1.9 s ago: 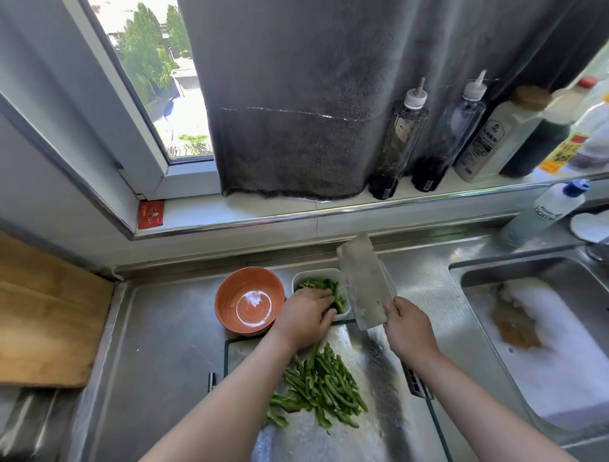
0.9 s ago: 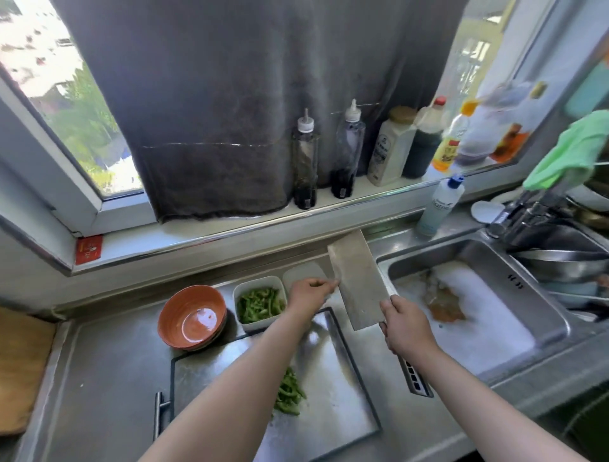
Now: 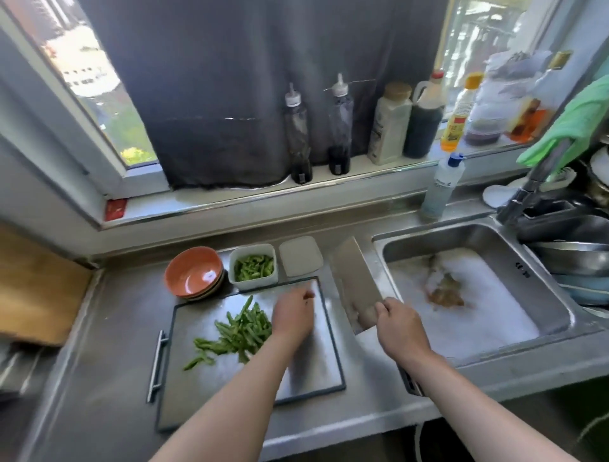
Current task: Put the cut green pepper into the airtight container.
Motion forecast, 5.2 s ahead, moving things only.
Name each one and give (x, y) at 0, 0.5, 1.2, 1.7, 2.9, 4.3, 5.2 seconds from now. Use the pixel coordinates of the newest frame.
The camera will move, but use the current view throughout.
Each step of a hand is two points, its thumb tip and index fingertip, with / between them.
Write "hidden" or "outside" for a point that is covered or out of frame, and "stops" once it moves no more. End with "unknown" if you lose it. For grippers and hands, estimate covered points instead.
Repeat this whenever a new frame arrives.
steel cleaver: (360, 293) (302, 333) (280, 328) (266, 269) (268, 250) (270, 351) (252, 315)
bunch of green pepper strips: (247, 329) (255, 327) (260, 314) (251, 252) (246, 265) stops
bunch of green pepper strips: hidden hidden (213, 334) (213, 334) (213, 334) (230, 339) (237, 302)
left hand: (310, 301)/(314, 297) (274, 345)/(246, 300) (281, 322)/(270, 291) (268, 261)/(263, 238) (250, 277)/(254, 255) (252, 346)/(225, 307) (255, 302)/(246, 279)
right hand: (382, 304)/(383, 323) (321, 341)/(320, 359) (297, 335)/(297, 349) (281, 272)/(279, 287) (281, 256)/(280, 269) (285, 359)/(287, 377) (266, 320)/(265, 339)

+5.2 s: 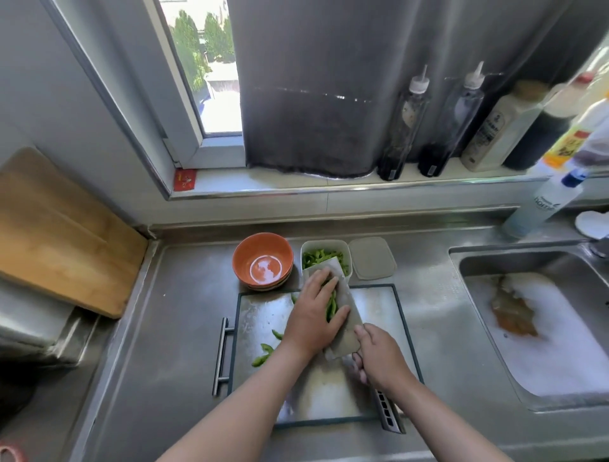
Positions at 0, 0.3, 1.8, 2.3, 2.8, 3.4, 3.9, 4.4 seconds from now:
steel cleaver: (343, 319) (350, 267) (357, 257) (358, 250) (361, 253) (341, 309) (333, 357) (311, 356)
bunch of green pepper strips: (328, 303) (340, 251) (341, 264) (324, 258) stops
bunch of green pepper strips: (266, 351) (266, 351) (266, 351) (266, 351) (266, 351) (277, 344) (286, 343) (289, 332)
left hand: (347, 306)/(334, 277) (353, 255)/(350, 232) (348, 250)/(351, 222) (338, 275)/(346, 257) (322, 277)/(321, 255) (282, 355)/(275, 323) (283, 352)/(268, 318) (298, 345)/(271, 313)
right hand: (357, 327)/(358, 349) (364, 275)/(362, 293) (371, 262)/(369, 281) (372, 256)/(367, 274) (377, 261)/(371, 277) (368, 319)/(368, 342) (357, 361)/(360, 385) (327, 356)/(330, 378)

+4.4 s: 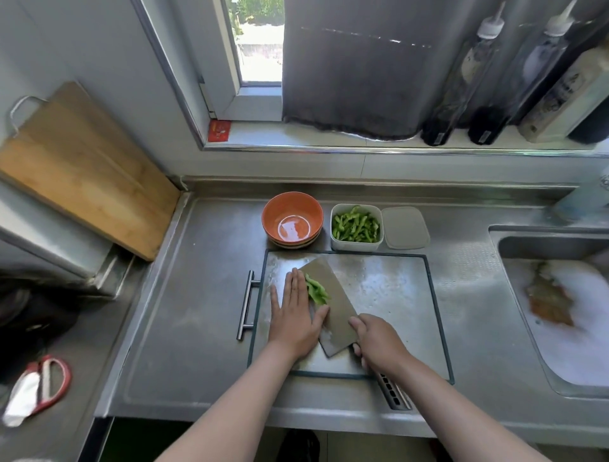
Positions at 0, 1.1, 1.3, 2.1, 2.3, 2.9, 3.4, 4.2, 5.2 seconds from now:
steel cleaver: (335, 315) (399, 236) (403, 239) (406, 239) (399, 230) (349, 304) (339, 313) (336, 326) (336, 326)
translucent square container lid: (405, 228) (405, 228) (405, 228) (405, 228) (405, 228) (405, 228) (405, 228) (399, 221) (372, 194)
bunch of green pepper strips: (315, 291) (362, 225) stops
left hand: (324, 304)/(299, 271) (354, 219)/(363, 203) (362, 234)/(366, 209) (369, 233)/(377, 214) (327, 199)/(332, 186) (323, 307)/(329, 298) (325, 291)/(329, 287) (371, 212)/(370, 195) (351, 171)/(355, 167)
right hand: (352, 318)/(353, 338) (421, 231)/(415, 247) (429, 236)/(424, 257) (431, 237)/(428, 258) (428, 229)/(429, 252) (375, 325)/(356, 311) (370, 317)/(362, 308) (390, 237)/(403, 206) (395, 173)/(380, 164)

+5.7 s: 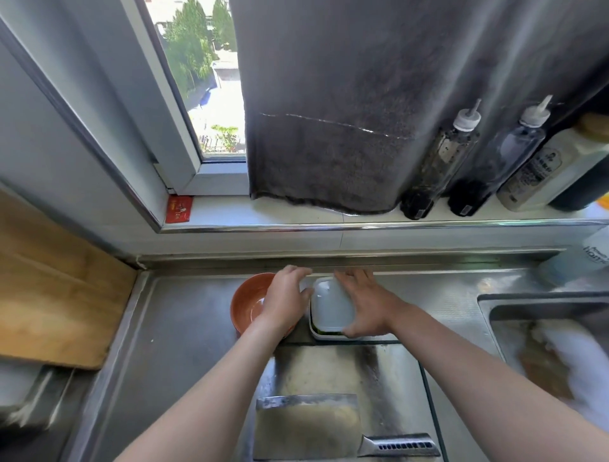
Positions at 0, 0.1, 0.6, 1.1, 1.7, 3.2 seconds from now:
left hand: (309, 287)/(309, 270) (310, 287)/(311, 267) (314, 302)/(320, 279) (333, 308)/(327, 286) stops
right hand: (343, 330)/(337, 268) (340, 332)/(338, 271) (339, 336)/(336, 276) (346, 309)/(342, 280) (342, 311)/(342, 287) (340, 304)/(350, 277)

